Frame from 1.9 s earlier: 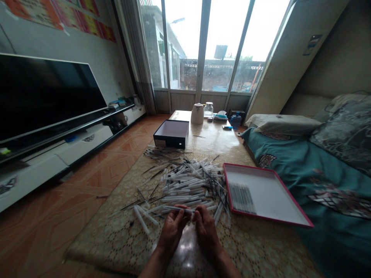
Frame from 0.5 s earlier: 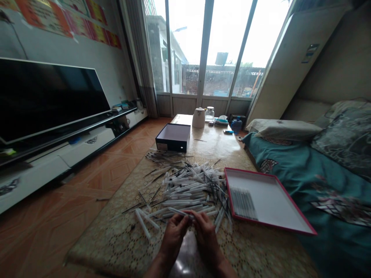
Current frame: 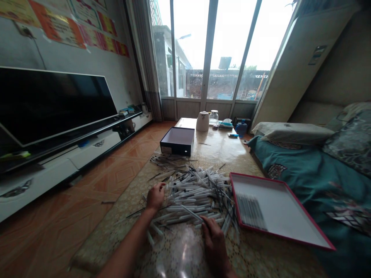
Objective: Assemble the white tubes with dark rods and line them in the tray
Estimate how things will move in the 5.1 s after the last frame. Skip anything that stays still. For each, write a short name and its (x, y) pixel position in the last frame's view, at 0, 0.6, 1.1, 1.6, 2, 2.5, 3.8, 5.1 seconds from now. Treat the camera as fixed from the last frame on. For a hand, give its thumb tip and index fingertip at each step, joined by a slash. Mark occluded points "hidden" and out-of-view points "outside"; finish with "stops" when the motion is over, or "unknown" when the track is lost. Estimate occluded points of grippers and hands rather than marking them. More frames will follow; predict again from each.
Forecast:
white pen tube: (194, 214) (195, 214) (196, 222) (193, 225) (195, 232) (194, 231) (263, 210) (264, 214)
clear pen cap: (164, 185) (165, 180) (178, 220) (180, 222) (184, 229) (185, 229) hidden hidden
left hand: (168, 188)/(168, 186) (169, 183)/(168, 182) (180, 219)/(176, 220) (180, 219)/(177, 219) (186, 222)/(184, 229) (186, 219)/(185, 229) (182, 215)/(185, 215) (195, 225)/(195, 226)
right hand: (204, 224)/(199, 218) (206, 224)/(201, 216) (209, 224)/(205, 222) (207, 229)/(202, 226) (204, 236)/(203, 235) (202, 236)/(203, 239) (268, 211)/(267, 214) (220, 220)/(214, 220)

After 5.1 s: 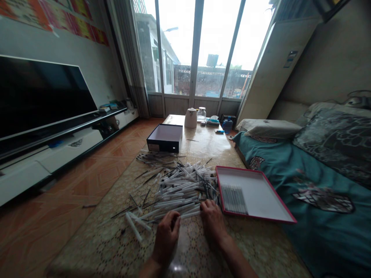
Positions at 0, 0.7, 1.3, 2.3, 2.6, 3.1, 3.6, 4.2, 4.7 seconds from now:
white pen tube: (190, 215) (175, 212) (171, 212) (171, 212) (175, 214) stops
thin dark refill rod: hidden hidden (216, 199) (193, 214) (192, 217) hidden hidden hidden hidden
small pen tip: hidden hidden hidden hidden hidden hidden hidden (199, 189) (192, 213)
left hand: (182, 217)/(182, 219) (176, 208)/(177, 212) (173, 210)/(173, 213) (173, 210)/(172, 212) (179, 212)/(178, 214) (172, 213)/(173, 213) (172, 215)/(174, 212) (174, 215)/(174, 212) (176, 214)/(176, 213)
right hand: (205, 210)/(200, 211) (216, 205)/(213, 204) (219, 201)/(216, 201) (202, 217)/(199, 221) (195, 212)/(192, 211) (207, 202)/(204, 200) (204, 192)/(202, 194) (200, 193)/(197, 192) (193, 215)/(193, 212)

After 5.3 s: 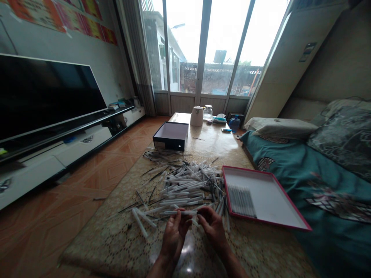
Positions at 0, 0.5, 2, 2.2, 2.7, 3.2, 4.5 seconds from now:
white pen tube: (183, 213) (182, 213) (182, 214) (181, 214) (181, 214) (182, 214) (191, 208)
left hand: (182, 212)/(181, 211) (182, 212)/(181, 211) (183, 212)/(183, 212) (183, 212)/(183, 212) (183, 213)/(183, 212) (183, 213)/(184, 213) (162, 178)/(163, 177)
right hand: (198, 216)/(198, 213) (197, 215)/(197, 213) (198, 215)/(197, 221) (198, 214)/(198, 224) (198, 214)/(197, 224) (198, 214)/(199, 225) (201, 220)/(194, 216)

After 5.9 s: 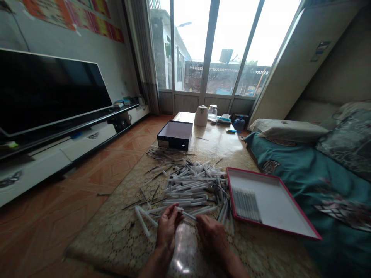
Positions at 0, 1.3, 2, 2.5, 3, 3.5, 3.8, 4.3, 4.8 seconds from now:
white pen tube: (190, 216) (194, 228) (193, 220) (191, 221) (197, 216) (260, 204) (258, 205) (260, 208) (260, 208)
clear pen cap: (180, 209) hidden (183, 217) (186, 214) (189, 211) hidden hidden hidden hidden
left hand: (179, 207)/(177, 205) (186, 228)/(185, 237) (190, 218)/(189, 219) (185, 216)/(185, 222) (189, 214)/(189, 211) (184, 212)/(187, 212) (185, 212)/(186, 213) (181, 212)/(182, 213) (187, 216)/(187, 221)
right hand: (200, 223)/(197, 225) (201, 229)/(204, 236) (202, 227)/(200, 225) (200, 226)/(198, 229) (204, 217)/(203, 223) (265, 202)/(264, 205) (259, 203)/(259, 206) (218, 198)/(216, 200) (214, 207)/(208, 208)

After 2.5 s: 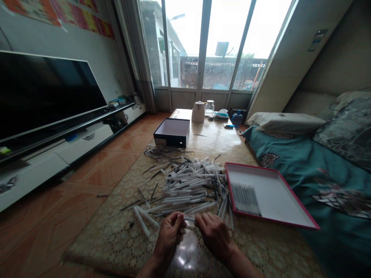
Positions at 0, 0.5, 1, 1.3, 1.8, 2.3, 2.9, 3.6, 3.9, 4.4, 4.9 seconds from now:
white pen tube: (190, 219) (195, 213) (259, 197) (258, 199) (260, 202) stops
white pen tube: hidden hidden hidden (203, 208) (203, 208) (197, 209) (186, 213) (181, 209) (181, 211) (177, 211) (178, 211)
thin dark refill rod: hidden hidden hidden hidden hidden hidden hidden hidden (208, 197) (200, 208) (198, 214)
left hand: (184, 214)/(185, 220) (188, 212)/(188, 209) (183, 210)/(186, 210) (184, 210)/(186, 210) (179, 210)/(181, 211) (186, 214)/(187, 219) (194, 211)/(193, 210) (184, 208)/(184, 208) (183, 209)/(182, 209) (177, 210)/(177, 208) (178, 210)/(178, 209)
right hand: (200, 223)/(198, 226) (204, 214)/(202, 220) (264, 196)/(263, 199) (258, 197)/(259, 200) (217, 194)/(215, 197) (214, 203)/(208, 204) (200, 216)/(196, 216) (215, 182)/(211, 183) (217, 195)/(216, 194) (210, 214)/(204, 208) (209, 219)/(204, 217)

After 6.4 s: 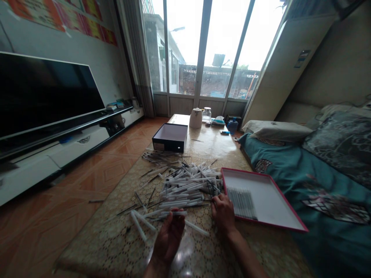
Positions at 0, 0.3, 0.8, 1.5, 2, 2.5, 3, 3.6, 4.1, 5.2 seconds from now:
white pen tube: (174, 213) (176, 213) (177, 213) (178, 212) (178, 213) (181, 213) stops
small pen tip: hidden hidden (206, 200) (199, 214) (199, 209) (197, 215) (197, 216) (197, 217) hidden hidden
left hand: (174, 215)/(175, 210) (176, 214)/(178, 209) (177, 214)/(178, 209) (178, 214)/(178, 210) (180, 214)/(181, 211) (182, 215)/(183, 212) stops
right hand: (216, 203)/(213, 204) (216, 201)/(212, 201) (206, 200)/(206, 202) (202, 220)/(201, 220) (202, 215)/(201, 214) (198, 219)/(198, 216) (198, 217)/(196, 219) (200, 217)/(199, 226) stops

